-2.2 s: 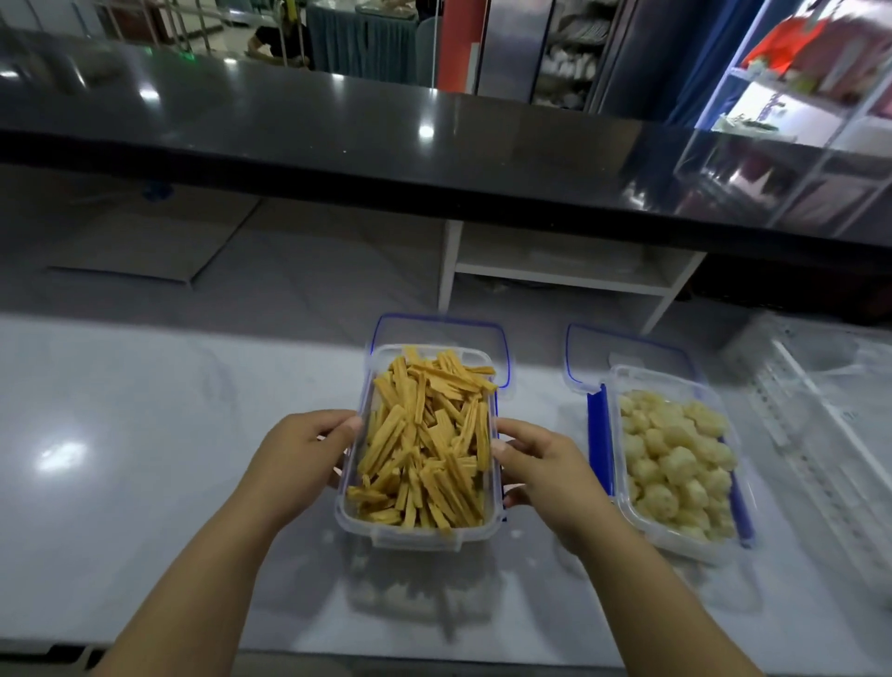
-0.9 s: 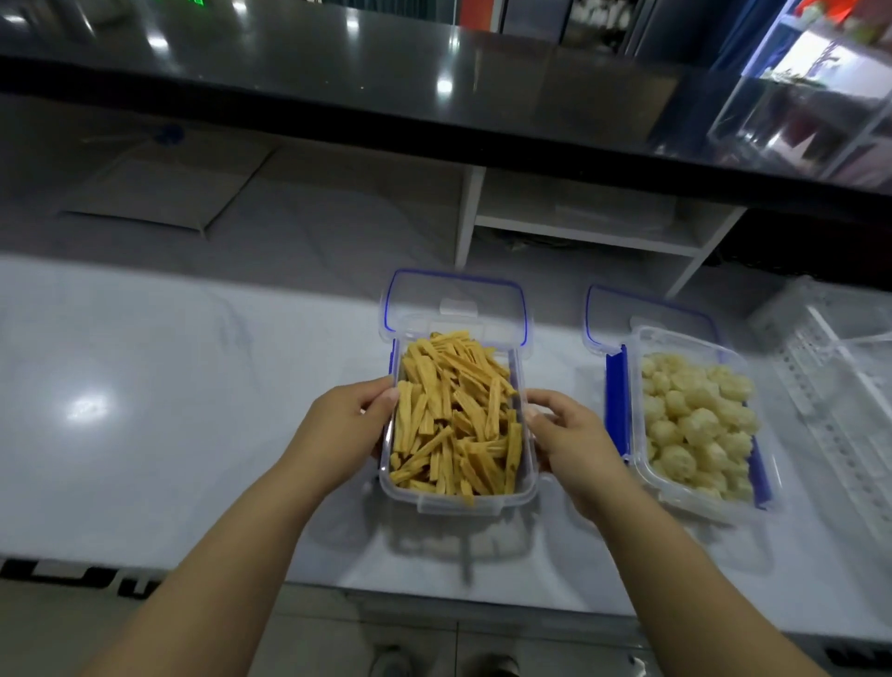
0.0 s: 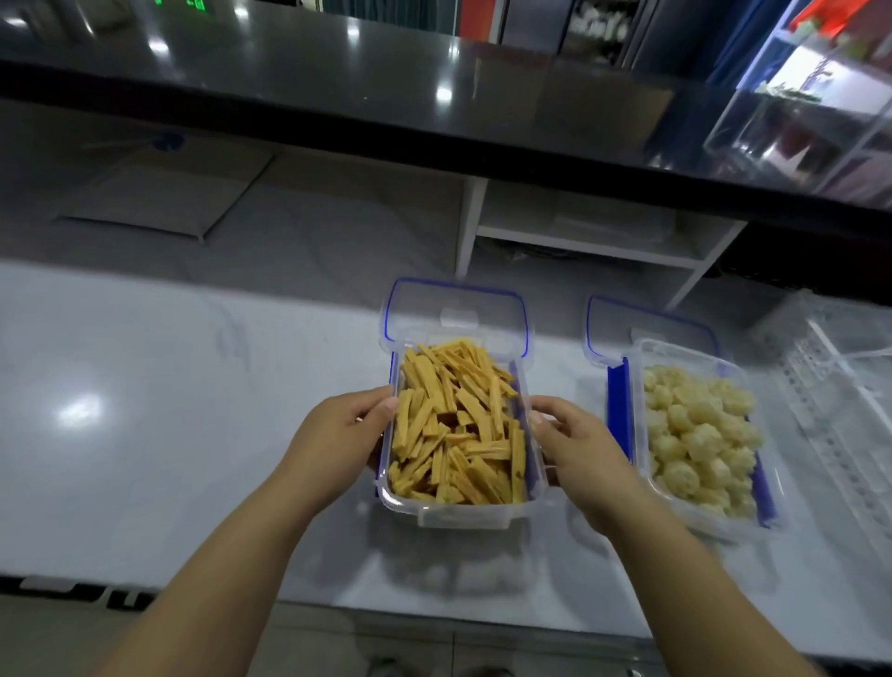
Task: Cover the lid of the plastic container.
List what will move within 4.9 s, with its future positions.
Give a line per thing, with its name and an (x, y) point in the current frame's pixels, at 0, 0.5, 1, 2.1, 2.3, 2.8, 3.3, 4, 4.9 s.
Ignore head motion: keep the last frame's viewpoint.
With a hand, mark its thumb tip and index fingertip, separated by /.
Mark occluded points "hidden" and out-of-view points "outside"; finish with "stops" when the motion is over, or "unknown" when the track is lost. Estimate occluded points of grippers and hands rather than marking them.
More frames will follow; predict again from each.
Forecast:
clear lid with blue rim and label: (457, 315) (457, 315) (457, 315) (474, 251) (485, 254) (469, 303) (448, 328) (458, 427) (459, 421)
left hand: (389, 396)/(415, 413) (387, 402)/(403, 405) (380, 366)/(385, 374) (378, 243)/(379, 254) (382, 195)/(396, 230) (420, 299)/(398, 341) (388, 316)/(400, 293) (404, 399)/(401, 372) (403, 394)/(389, 368)
right hand: (530, 407)/(506, 405) (525, 419)/(514, 421) (533, 390)/(539, 382) (551, 282)/(556, 266) (563, 266)/(561, 243) (534, 306)/(543, 281) (549, 398)/(536, 323) (513, 412)/(506, 383) (507, 411)/(521, 382)

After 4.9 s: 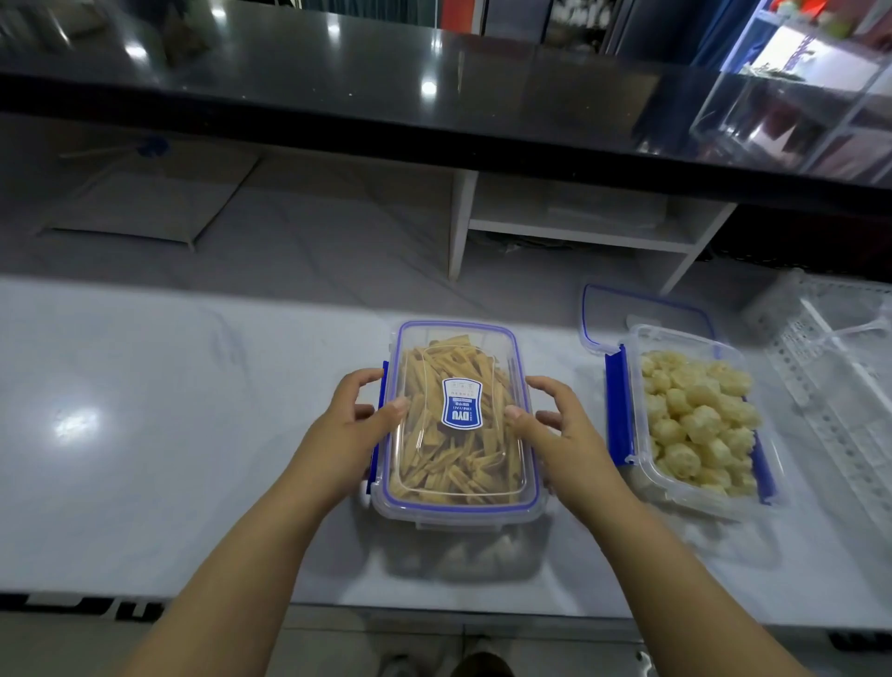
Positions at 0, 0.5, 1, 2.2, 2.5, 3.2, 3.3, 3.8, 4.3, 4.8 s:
clear lid with blue rim and label: (460, 416) (461, 415) (455, 399) (437, 393) stops
clear plastic container of pale round puffs: (698, 422) (698, 422) (698, 422) (698, 422) (687, 427) (701, 437) (716, 444) stops
clear lid with blue rim and label: (645, 317) (645, 317) (645, 317) (645, 317) (645, 317) (645, 317) (645, 317) (645, 317) (641, 328) (710, 280)
left hand: (403, 391)/(388, 367) (407, 396)/(406, 405) (410, 371)/(385, 369) (611, 322)/(594, 337) (630, 330)/(618, 343) (631, 368)/(639, 389) (641, 380)/(643, 397) (627, 374)/(629, 396) (609, 336)/(605, 349) (637, 304)/(633, 325)
right hand: (507, 404)/(521, 374) (513, 402)/(509, 409) (510, 391)/(525, 386) (722, 350)/(740, 366) (739, 352)/(731, 357) (745, 390)/(720, 369) (752, 392)/(729, 369) (749, 390)/(733, 384) (718, 360)/(716, 363) (790, 304)/(805, 301)

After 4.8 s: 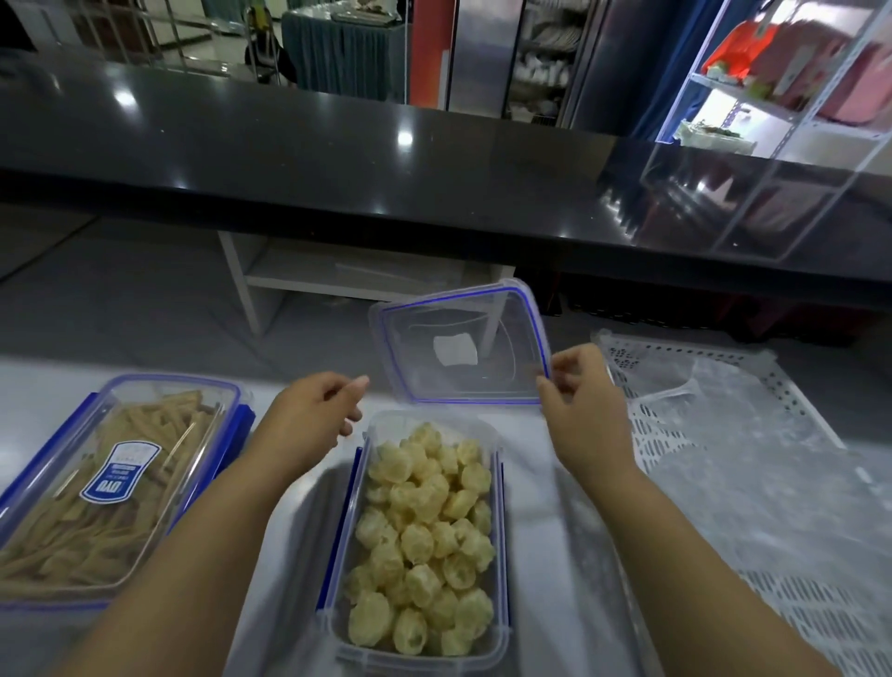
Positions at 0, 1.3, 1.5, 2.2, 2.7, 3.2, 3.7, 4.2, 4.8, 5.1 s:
clear plastic container of pale round puffs: (421, 540) (421, 540) (421, 540) (421, 540) (421, 540) (421, 540) (421, 540) (421, 540) (426, 549) (450, 561)
clear lid with blue rim and label: (461, 346) (424, 523) (425, 521) (426, 517) (427, 517) (427, 517) (425, 529) (425, 529) (427, 527) (450, 540)
left hand: (363, 374)/(367, 396) (364, 511)/(378, 514) (357, 502)/(368, 508) (372, 496)/(361, 492) (369, 501)/(362, 514) (366, 496)/(363, 510) (354, 512)/(343, 485) (383, 477)/(379, 455) (373, 521)/(359, 500) (390, 548)/(388, 533)
right hand: (541, 374)/(550, 372) (481, 515)/(485, 499) (482, 517)/(479, 496) (477, 516)/(499, 483) (479, 521)/(492, 524) (495, 512)/(489, 521) (508, 522)/(524, 504) (536, 536)/(551, 493) (487, 566)/(506, 537) (505, 576)/(517, 548)

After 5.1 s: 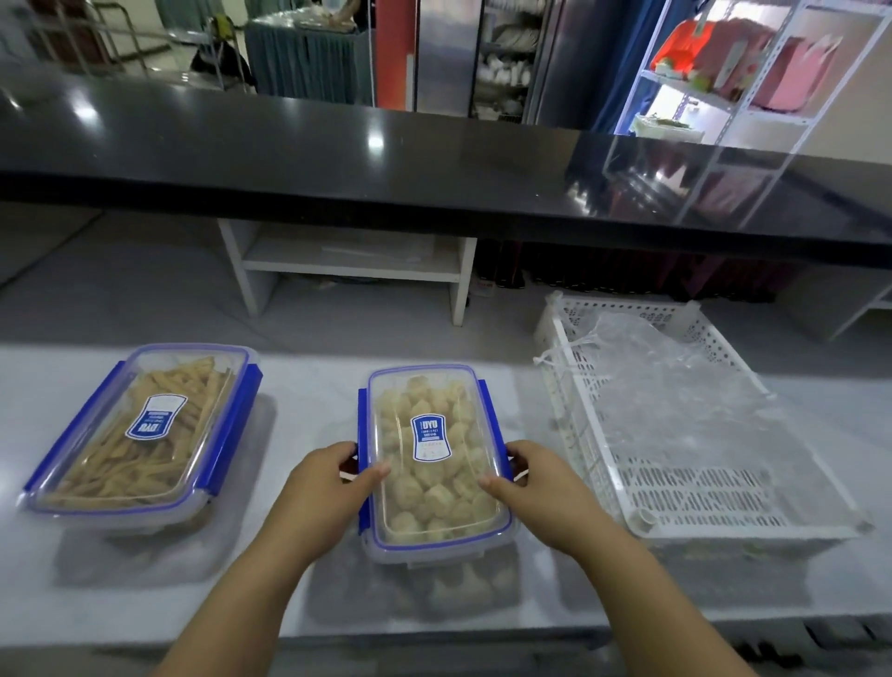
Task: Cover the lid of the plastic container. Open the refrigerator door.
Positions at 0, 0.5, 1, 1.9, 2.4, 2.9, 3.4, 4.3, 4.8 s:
clear plastic container of yellow tofu sticks: (153, 444) (153, 444) (153, 444) (194, 524) (391, 555) (404, 617) (404, 617) hidden hidden
clear lid with blue rim and label: (153, 422) (153, 422) (170, 451) (206, 513) (408, 536) (427, 555) hidden hidden hidden
clear plastic container of pale round puffs: (433, 468) (395, 419) (136, 403) (217, 410) (429, 430) (444, 441) (444, 441) hidden hidden
clear lid with blue rim and label: (432, 448) (395, 403) (133, 381) (213, 386) (427, 408) (448, 414) (448, 414) hidden hidden
left hand: (385, 457)/(382, 450) (329, 427)/(318, 388) (43, 396)/(69, 373) (146, 403)/(155, 368) (371, 427)/(363, 393) (375, 451)/(359, 462) outside/(457, 662) outside outside
right hand: (476, 471)/(486, 454) (452, 444)/(456, 408) (192, 408)/(201, 394) (282, 416)/(275, 399) (498, 450)/(474, 435) (531, 473)/(557, 439) outside outside outside

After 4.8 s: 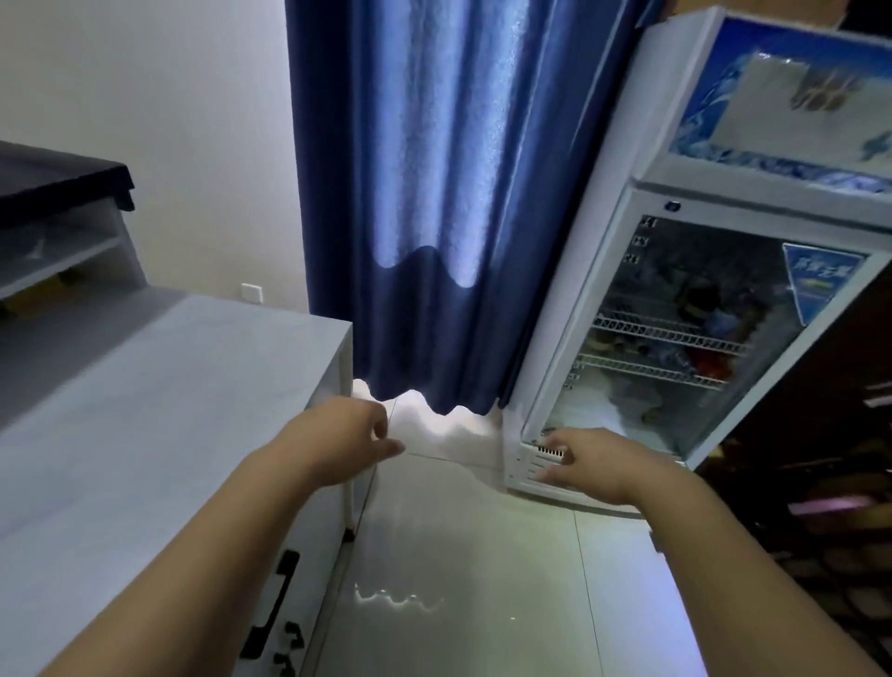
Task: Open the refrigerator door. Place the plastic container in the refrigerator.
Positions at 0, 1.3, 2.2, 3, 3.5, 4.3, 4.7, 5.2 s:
glass refrigerator door with white frame: (676, 342) (664, 301) (740, 309) (891, 411) outside outside hidden hidden
left hand: (405, 439)/(383, 439) (559, 251)/(545, 253) (631, 302)/(618, 305) (794, 386)/(772, 384) (843, 399)/(817, 394) (597, 374)/(576, 377) (405, 473)/(387, 494) outside
right hand: (533, 471)/(542, 438) (633, 242)/(632, 224) (702, 244)/(689, 251) outside outside (673, 358)/(663, 343) (478, 406)/(447, 379) outside

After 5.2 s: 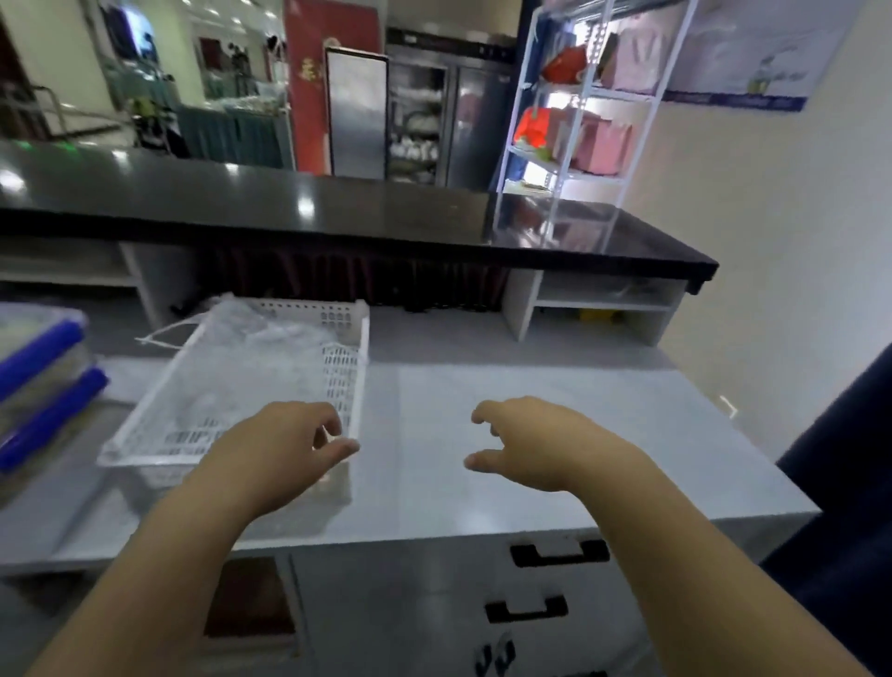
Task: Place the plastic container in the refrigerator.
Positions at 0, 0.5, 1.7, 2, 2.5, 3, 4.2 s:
clear plastic container of yellow tofu sticks: (39, 433) (39, 433) (41, 514) (49, 513) (131, 434) (391, 439) outside
clear lid with blue rim and label: hidden hidden outside outside outside (321, 398) outside
clear plastic container of pale round puffs: (25, 370) (25, 370) (33, 402) (44, 402) (117, 312) (417, 323) outside
clear lid with blue rim and label: (20, 335) (20, 335) (7, 375) (17, 374) (89, 285) (410, 297) outside
left hand: (359, 438)/(342, 437) (54, 420)/(40, 433) outside outside outside (296, 278)/(330, 248) outside
right hand: (463, 453)/(468, 409) (165, 406)/(190, 363) outside/(23, 324) outside/(12, 342) (60, 275)/(93, 251) (436, 298)/(434, 279) outside

